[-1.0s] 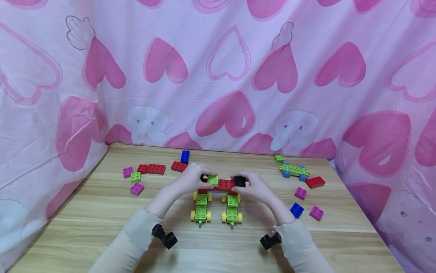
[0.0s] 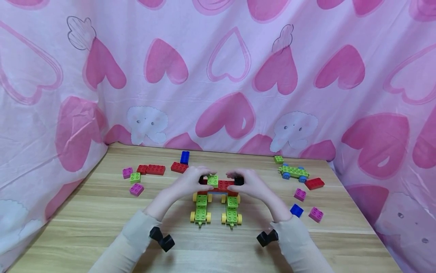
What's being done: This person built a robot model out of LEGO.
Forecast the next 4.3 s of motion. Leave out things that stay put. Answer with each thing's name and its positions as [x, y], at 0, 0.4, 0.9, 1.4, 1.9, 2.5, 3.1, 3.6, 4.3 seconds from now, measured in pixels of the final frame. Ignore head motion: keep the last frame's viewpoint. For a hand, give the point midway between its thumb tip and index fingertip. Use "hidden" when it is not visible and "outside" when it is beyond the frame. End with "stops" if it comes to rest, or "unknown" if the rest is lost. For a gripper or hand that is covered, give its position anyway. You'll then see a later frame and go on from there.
left hand: [216, 181] [213, 182] [210, 189] [210, 188] [209, 188] [210, 187] [210, 187] [210, 182] [169, 164]
right hand: [227, 182] [217, 180] [209, 182] [210, 183] [210, 183] [210, 182] [210, 183] [210, 183] [222, 182]

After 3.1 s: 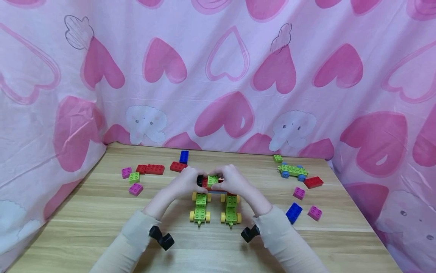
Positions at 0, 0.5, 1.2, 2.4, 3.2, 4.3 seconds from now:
lime green square brick: [134, 177] [134, 177] hidden [135, 177] [135, 176] [164, 164]
left hand: [209, 187] [209, 182] [168, 163] [135, 173] [135, 177] [165, 165]
right hand: [209, 182] [209, 182] [221, 182] [223, 186] [223, 186] [224, 180]

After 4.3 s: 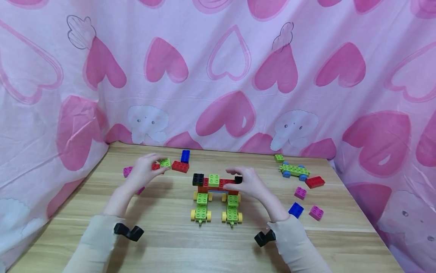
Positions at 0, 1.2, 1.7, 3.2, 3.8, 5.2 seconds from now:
lime green square brick: [165, 164] [221, 172] [224, 174] [224, 180] stops
left hand: [166, 164] [224, 173] [226, 174] [217, 186] stops

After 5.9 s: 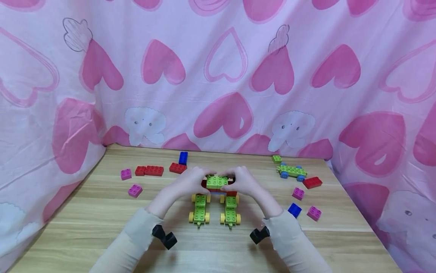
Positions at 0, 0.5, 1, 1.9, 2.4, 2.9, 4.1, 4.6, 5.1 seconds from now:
blue rectangular brick: [183, 158] [183, 158] [183, 158] [184, 157] [185, 156] [187, 157] [210, 154] [219, 166] [220, 172]
left hand: [215, 185] [202, 164] [185, 150] [182, 156] [185, 158] [187, 158] [211, 153] [221, 166] [221, 171]
right hand: [220, 184] [219, 183] [223, 182] [224, 183] [224, 183] [224, 183] [228, 171] [226, 168] [225, 175]

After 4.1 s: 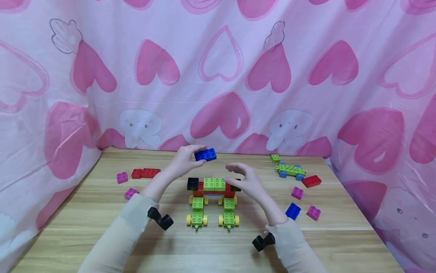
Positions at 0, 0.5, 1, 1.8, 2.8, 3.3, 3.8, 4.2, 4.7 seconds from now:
blue rectangular brick: [206, 155] [215, 168] [216, 174] [215, 179] stops
left hand: [207, 154] [217, 167] [218, 173] [209, 179] [209, 179] [209, 179] [208, 181] [208, 189] [208, 190]
right hand: [225, 173] [223, 170] [222, 176] [221, 181] [221, 182] [220, 182] [212, 179] stops

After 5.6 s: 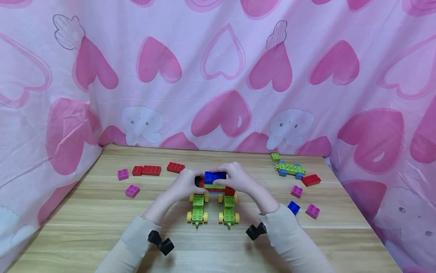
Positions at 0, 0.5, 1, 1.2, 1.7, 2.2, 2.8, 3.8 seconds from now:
left hand: [209, 187] [208, 187] [209, 187] [209, 187] [209, 186] [212, 181] stops
right hand: [211, 178] [210, 179] [211, 179] [211, 179] [211, 179] [220, 172] [263, 179] [288, 217]

